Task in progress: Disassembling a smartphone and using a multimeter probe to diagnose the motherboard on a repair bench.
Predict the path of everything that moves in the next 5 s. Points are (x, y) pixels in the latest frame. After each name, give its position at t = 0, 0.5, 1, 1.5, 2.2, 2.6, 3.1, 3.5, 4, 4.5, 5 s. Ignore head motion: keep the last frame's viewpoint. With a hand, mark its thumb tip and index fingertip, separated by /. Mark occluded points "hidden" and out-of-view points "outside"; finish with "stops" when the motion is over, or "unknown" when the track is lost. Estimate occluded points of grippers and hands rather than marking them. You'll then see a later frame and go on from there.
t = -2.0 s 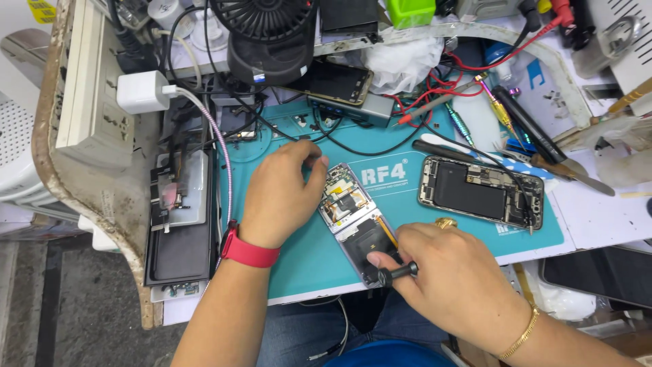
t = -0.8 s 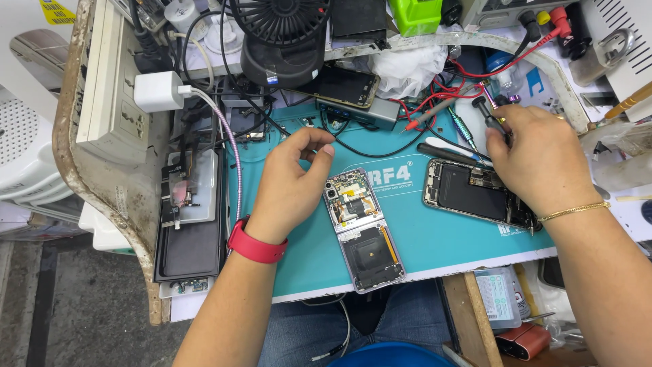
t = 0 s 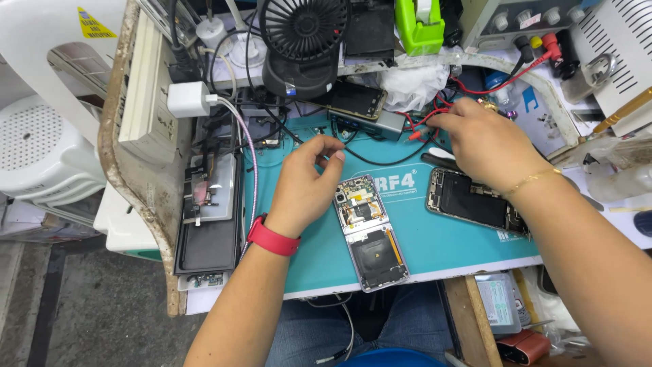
grey multimeter probe with red lead: (426, 131) (505, 156) (490, 179) (400, 124) (541, 156) (506, 188) (401, 177) (404, 163) (399, 172) (398, 184) (400, 182)
black test lead with clip: (478, 151) (478, 151) (478, 151) (377, 173) (324, 137) (335, 150) (346, 152) (354, 159) (357, 168) stops
left hand: (339, 156)/(345, 151) (343, 157)/(349, 152) (342, 157)/(349, 153) (393, 206)/(375, 214) (331, 146)/(326, 167) (333, 169)/(335, 172) (342, 175)/(343, 174) (344, 180)/(350, 174) (333, 185)/(348, 160) (323, 192)/(333, 186) (337, 173)/(340, 174)
right hand: (458, 135)/(429, 124) (506, 160)/(494, 159) (512, 173)/(508, 175) (372, 127)/(386, 140) (562, 157)/(569, 138) (484, 220)/(485, 223) (374, 179)/(372, 174) (377, 168)/(377, 168) (372, 178)/(374, 175) (366, 190)/(375, 186) (370, 186)/(378, 185)

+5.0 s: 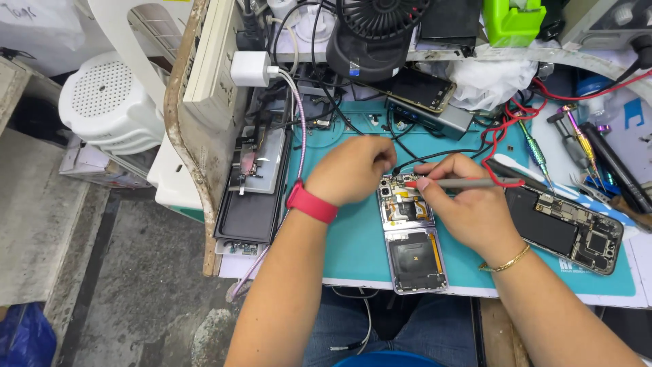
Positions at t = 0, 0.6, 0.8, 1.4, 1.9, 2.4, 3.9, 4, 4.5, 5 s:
black test lead with clip: (410, 163) (412, 168) (414, 166) (404, 152) stops
left hand: (386, 164)/(389, 166) (385, 171)/(387, 174) (396, 179)/(411, 169) (397, 168)/(404, 168) stops

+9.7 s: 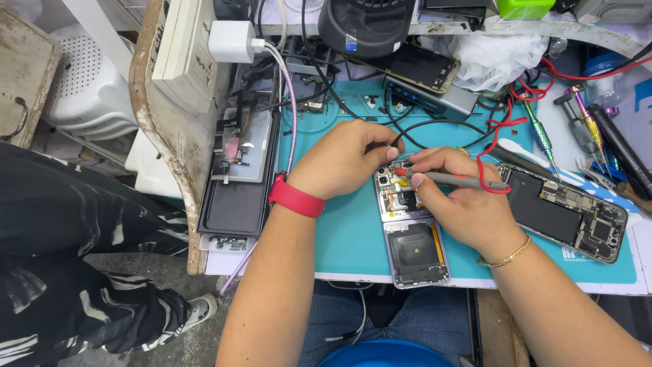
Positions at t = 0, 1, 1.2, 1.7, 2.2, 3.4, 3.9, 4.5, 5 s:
grey multimeter probe with red lead: (442, 178) (441, 177) (442, 178) (452, 171) (448, 172) (448, 172) (447, 172) (448, 172) (457, 167)
right hand: (417, 173)/(415, 171) (417, 172)/(415, 168) (418, 173)/(416, 169) (419, 170)/(419, 168) (420, 169)/(419, 165) (419, 170)/(419, 166) (420, 170)/(417, 167) (419, 170)/(418, 167) (426, 161)/(429, 164)

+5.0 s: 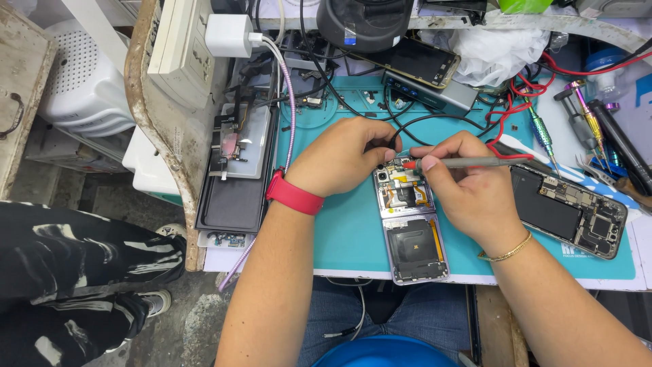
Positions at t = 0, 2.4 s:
grey multimeter probe with red lead: (456, 163) (470, 152)
black test lead with clip: (404, 125) (426, 146)
left hand: (392, 154)/(398, 152) outside
right hand: (425, 157)/(428, 160) (460, 181)/(438, 184)

